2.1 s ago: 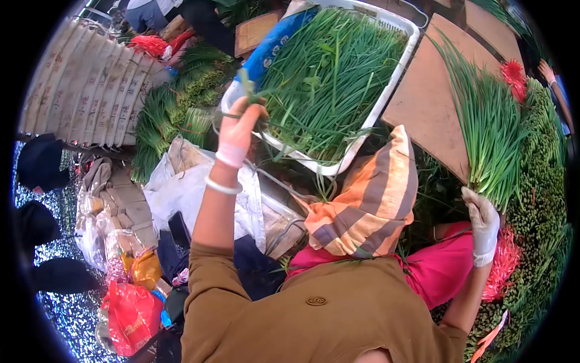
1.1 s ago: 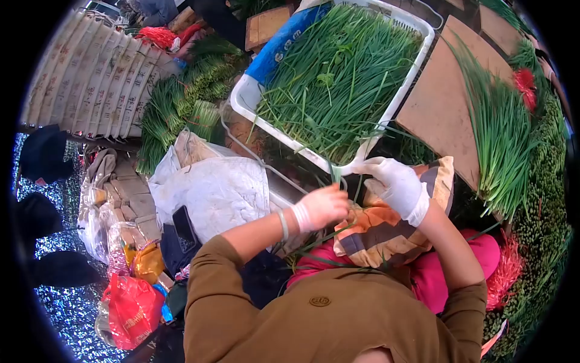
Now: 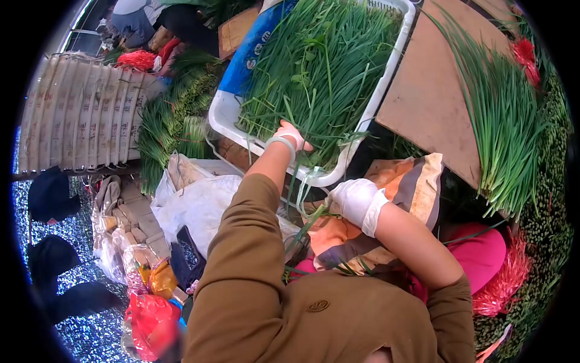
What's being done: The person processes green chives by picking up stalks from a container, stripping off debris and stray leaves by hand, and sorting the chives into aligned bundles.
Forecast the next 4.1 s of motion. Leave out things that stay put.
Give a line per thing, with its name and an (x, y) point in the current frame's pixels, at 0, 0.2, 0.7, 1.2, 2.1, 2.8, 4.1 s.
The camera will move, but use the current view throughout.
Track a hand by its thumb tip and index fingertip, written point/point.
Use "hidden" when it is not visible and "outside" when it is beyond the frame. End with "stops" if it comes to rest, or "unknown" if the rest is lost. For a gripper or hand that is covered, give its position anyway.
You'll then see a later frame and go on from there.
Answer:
bunch of green chives: (313, 95) (320, 93) (325, 105) (290, 237) (269, 216) (262, 215) (438, 284)
left hand: (310, 148)/(280, 125) (308, 141)/(293, 128) (307, 143)/(311, 137) (300, 220)/(317, 212) (292, 208)/(306, 207) (287, 209)/(304, 206) (409, 256)/(417, 252)
right hand: (345, 203)/(342, 199) (351, 199)/(344, 194) (347, 198)/(345, 190) (323, 197)/(332, 205) (320, 196)/(331, 188) (301, 224)/(286, 213) (425, 263)/(420, 259)

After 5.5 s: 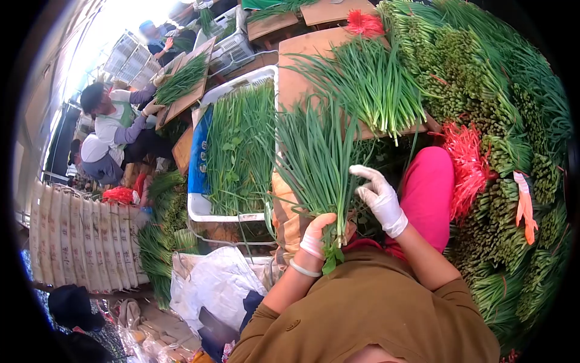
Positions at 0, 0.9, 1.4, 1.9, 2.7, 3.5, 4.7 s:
bunch of green chives: (324, 168) (312, 213) (306, 216) (293, 207) (247, 65) (282, 132) (276, 166)
left hand: (332, 214)/(349, 213) (290, 284)/(289, 259) (256, 193)/(265, 192) (281, 184)/(278, 171) (268, 70)/(254, 53) (261, 104)/(274, 90) (247, 137)/(274, 115)
right hand: (359, 194)/(354, 174) (331, 175)/(322, 178) (329, 172)/(323, 179) (279, 159)/(276, 165) (223, 65)/(229, 54) (233, 70)/(249, 52) (248, 138)/(246, 121)

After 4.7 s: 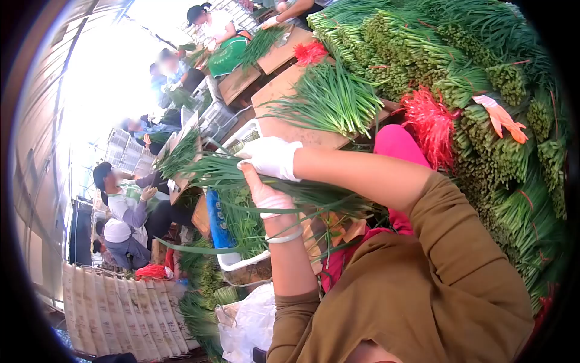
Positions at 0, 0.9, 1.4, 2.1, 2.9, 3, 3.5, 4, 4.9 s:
bunch of green chives: (267, 181) (236, 192) (228, 186) (270, 201) (283, 220) (284, 220) (286, 219) (285, 220) (280, 231)
left hand: (239, 164)/(254, 147) (167, 210)/(177, 198) (154, 213)/(165, 198) (213, 179)/(230, 173) (239, 259)/(244, 251) (240, 260)/(246, 252) (241, 261)/(247, 254) (246, 261)/(250, 254) (254, 270)/(259, 257)
right hand: (241, 167)/(237, 158) (296, 140)/(293, 130) (314, 154)/(307, 147) (264, 182)/(253, 144) (372, 176)/(365, 175) (371, 183)/(364, 181) (337, 208)/(341, 211) (375, 148)/(379, 150) (369, 160)/(363, 155)

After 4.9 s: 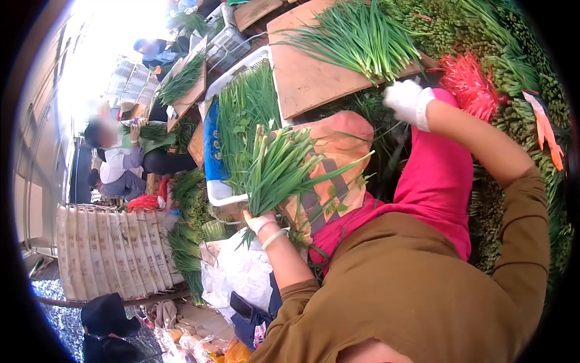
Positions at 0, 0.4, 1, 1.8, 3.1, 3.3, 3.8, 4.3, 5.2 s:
bunch of green chives: (276, 171) (296, 208) (292, 213) (291, 218) (286, 212) (290, 207) (272, 179) (273, 176) (279, 173)
left hand: (241, 211)/(249, 197) (238, 215)/(246, 203) (231, 210)/(237, 197) (219, 215)/(220, 198) (221, 220)/(224, 207) (228, 219)/(235, 207) (231, 223)/(236, 208) (231, 220)/(236, 205) (237, 217)/(244, 203)
right hand: (394, 112)/(388, 104) (312, 118)/(306, 118) (346, 194)/(348, 187) (365, 137)/(368, 135) (397, 139)/(395, 135) (360, 175)/(354, 163) (372, 135)/(374, 131) (304, 205)/(301, 201) (400, 153)/(396, 148)

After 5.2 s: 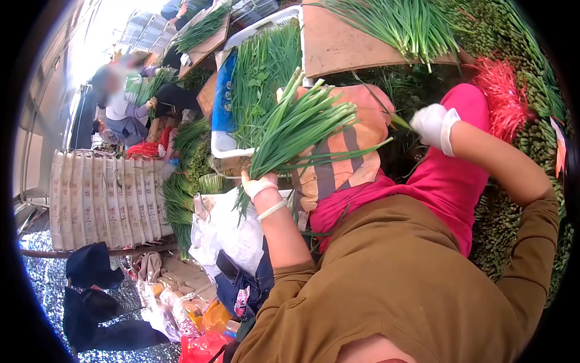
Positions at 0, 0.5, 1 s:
bunch of green chives: (292, 132) (298, 137) (302, 154)
left hand: (239, 171)/(248, 158) (249, 173)/(260, 157) (247, 172)/(259, 156)
right hand: (424, 136)/(421, 130) (378, 88)/(371, 92) (356, 99)/(354, 102)

